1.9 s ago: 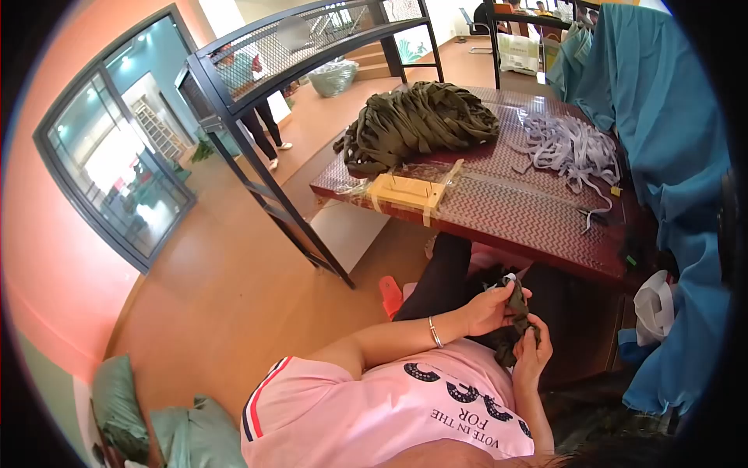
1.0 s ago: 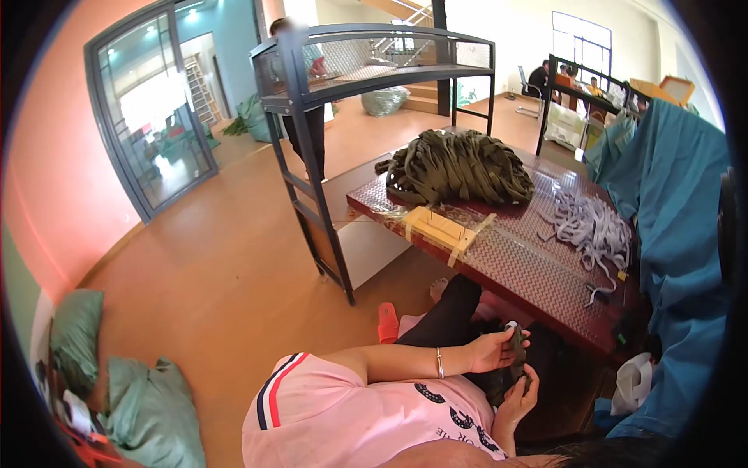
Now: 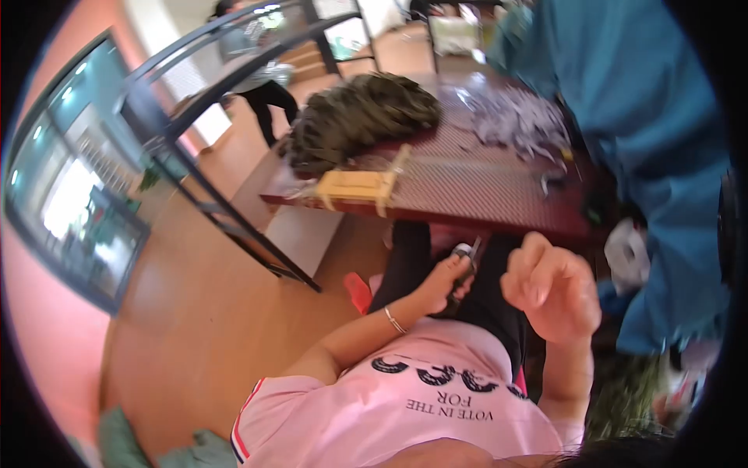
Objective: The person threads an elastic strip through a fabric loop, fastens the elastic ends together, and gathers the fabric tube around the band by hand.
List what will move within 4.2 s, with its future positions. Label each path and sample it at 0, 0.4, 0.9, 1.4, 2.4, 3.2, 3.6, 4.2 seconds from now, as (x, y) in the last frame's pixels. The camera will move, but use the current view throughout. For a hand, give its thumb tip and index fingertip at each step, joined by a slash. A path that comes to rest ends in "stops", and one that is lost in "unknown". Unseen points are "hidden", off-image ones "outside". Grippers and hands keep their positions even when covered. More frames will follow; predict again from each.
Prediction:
olive fabric loop: (457, 287) (465, 287) (480, 291) (497, 294) (529, 294) (533, 69) (520, 104) (498, 221)
white elastic strip: (463, 249) (474, 259) (482, 264) (504, 273) (526, 283) (518, 172) (512, 159) (533, 177)
metal threading needle: (476, 245) (483, 254) (491, 264) (492, 268) (579, 274) (571, 32) (559, 60) (557, 168)
pink binder clip: hidden hidden hidden hidden hidden (520, 234) (535, 203) (551, 166)
left hand: (468, 259)/(469, 271) (474, 268)/(478, 278) (482, 268)/(487, 276) (503, 287)/(505, 295) (516, 305)/(516, 297) (516, 51)/(509, 52) (514, 109)/(505, 109) (503, 207)/(507, 197)
right hand: (590, 284)/(536, 301) (644, 366)/(572, 384) (600, 330)/(562, 339) (513, 285)/(509, 286) (580, 271)/(571, 276) (582, 19)/(573, 21) (556, 57)/(550, 63) (567, 157)/(559, 164)

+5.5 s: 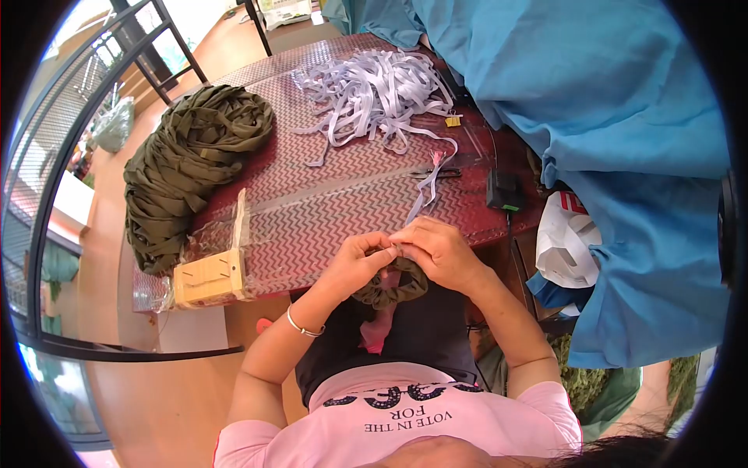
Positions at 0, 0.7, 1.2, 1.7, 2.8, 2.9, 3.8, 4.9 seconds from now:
olive fabric loop: (392, 282) (395, 284) (395, 279) (407, 277) (405, 270) (403, 270) (380, 285) (332, 295)
white elastic strip: (421, 199) (418, 197) (420, 194) (422, 191) (404, 189) (401, 188) (390, 193) (375, 226)
left hand: (396, 252)/(398, 256) (399, 256)/(398, 261) (397, 252)/(397, 258) (400, 236)/(408, 245) (405, 241)/(403, 242) (402, 242)/(401, 243) (371, 243)/(378, 251) (338, 275)/(341, 284)
right hand: (410, 247)/(402, 238) (407, 249)/(410, 244) (401, 245)/(398, 240) (408, 225)/(406, 221) (415, 236)/(406, 235) (411, 237)/(404, 234) (381, 235)/(377, 232) (410, 173)/(417, 189)

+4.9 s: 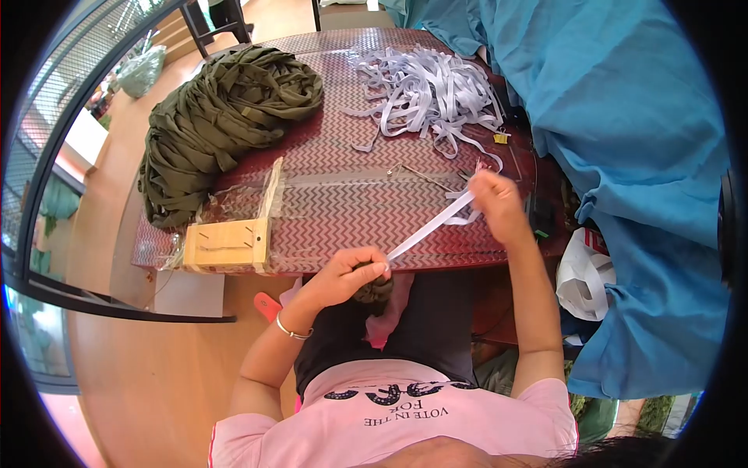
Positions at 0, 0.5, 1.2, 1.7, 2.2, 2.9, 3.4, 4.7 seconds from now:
olive fabric loop: (373, 287) (387, 260) (396, 277) (388, 267) (371, 265) (371, 257) stops
white elastic strip: (430, 226) (440, 213) (405, 246) (365, 269) (378, 249) (445, 200) (467, 230) (453, 218)
black thread snips: (476, 185) (476, 185) (476, 185) (476, 185) (476, 185) (476, 185) (469, 179) (408, 261)
left hand: (383, 268)/(383, 278) (395, 237)/(399, 244) (408, 250)/(409, 261) (394, 230)/(399, 238) (387, 237)/(387, 243) (390, 232)/(388, 239) (392, 230)/(392, 235) (381, 230)/(383, 234)
right hand: (472, 182)/(475, 198) (450, 204)/(463, 205) (429, 233)/(439, 235) (417, 241)/(426, 246) (432, 222)/(440, 226) (506, 172)/(510, 180) (469, 165)/(472, 165) (415, 244)/(402, 266)

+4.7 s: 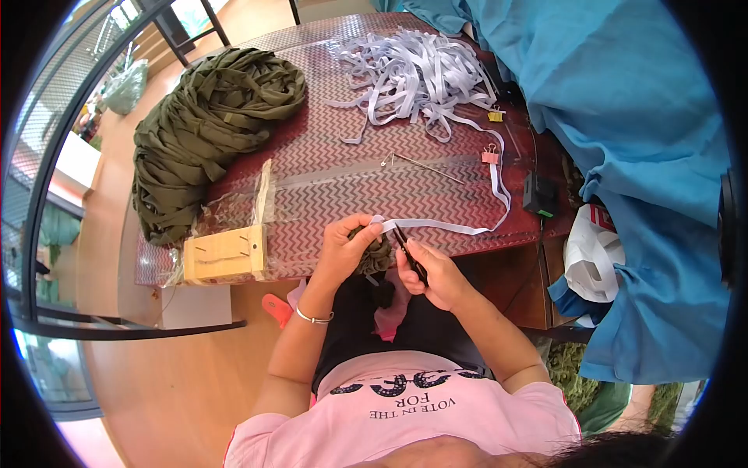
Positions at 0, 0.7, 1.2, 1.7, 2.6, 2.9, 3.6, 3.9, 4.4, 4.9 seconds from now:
olive fabric loop: (373, 254) (371, 255) (370, 255) (372, 254) (385, 257) (384, 265) (391, 274) (390, 275) (391, 282) (390, 341)
white elastic strip: (444, 226) (442, 225) (443, 222) (462, 234) stops
black thread snips: (409, 254) (403, 242) (404, 244) (418, 216) (459, 161) stops
left hand: (377, 227)/(380, 231) (377, 228)/(380, 230) (376, 228)/(379, 231) (377, 229)/(380, 229) (382, 231)/(389, 232) (388, 230)/(395, 236) (395, 249)/(399, 257) (387, 254)/(394, 245) (381, 253)/(377, 247) (387, 315)/(390, 312)
right hand: (414, 239)/(402, 263) (407, 228)/(397, 248) (406, 230)/(399, 248) (425, 211)/(421, 232) (427, 215)/(435, 227) (407, 245)/(416, 249) (411, 242)/(412, 238) (405, 265)/(407, 260) (399, 289)/(404, 273) (397, 320)/(400, 322)

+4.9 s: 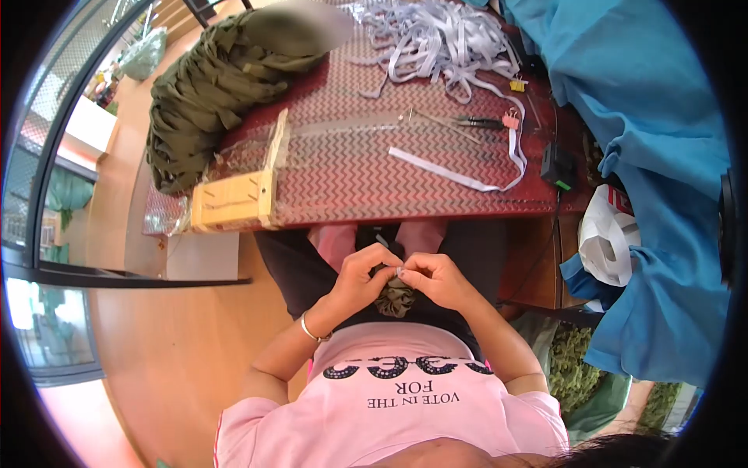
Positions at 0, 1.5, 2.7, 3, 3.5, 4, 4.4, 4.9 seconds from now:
white elastic strip: (467, 181) (467, 181) (426, 92) (414, 99) (376, 76) (380, 81) (385, 84) (387, 82)
metal threading needle: (444, 125) (444, 125) (445, 108) (413, 133) (387, 141) (383, 145) (381, 140) (403, 85)
left hand: (393, 268)/(396, 265) (374, 241)/(368, 235) (373, 75)/(371, 77) (380, 86)/(379, 85) (385, 92)/(384, 91) (384, 93)/(383, 89) (387, 96)/(387, 92) (395, 89)/(400, 94)
right hand: (402, 274)/(406, 277) (400, 247)/(403, 246) (427, 78)/(428, 77) (401, 75)/(405, 69) (398, 91)/(401, 87) (400, 98)/(403, 94) (395, 90)/(401, 91) (403, 80)/(403, 79)

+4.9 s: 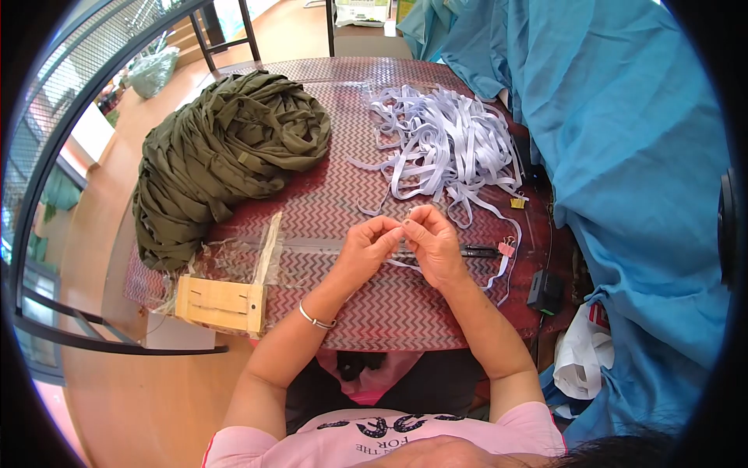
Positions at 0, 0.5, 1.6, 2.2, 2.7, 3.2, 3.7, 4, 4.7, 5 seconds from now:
olive fabric loop: hidden hidden hidden hidden hidden hidden (375, 221) (397, 259) (374, 260) (364, 273)
white elastic strip: (401, 263) (401, 266) (417, 280) (432, 254) (425, 253) (432, 256) (438, 279) (484, 300) (457, 301) (454, 316)
metal threading needle: (408, 219) (408, 222) (410, 235) hidden hidden hidden hidden hidden hidden hidden
left hand: (401, 231)/(404, 234) (399, 237)/(400, 242) (393, 234)/(396, 241) (268, 123)/(266, 124) (318, 122)/(311, 121) (238, 129)/(238, 125) (393, 207)/(413, 204) (386, 221)/(428, 223) (376, 248)/(383, 252) (397, 293)/(421, 292)
right hand: (410, 222)/(409, 218) (410, 230)/(404, 225) (415, 235)/(419, 233) (479, 191)/(476, 198) (466, 195)/(463, 202) (461, 195)/(458, 203) (454, 204)/(456, 207) (429, 294)/(437, 297) (428, 314)/(427, 326) (415, 335)/(415, 348)

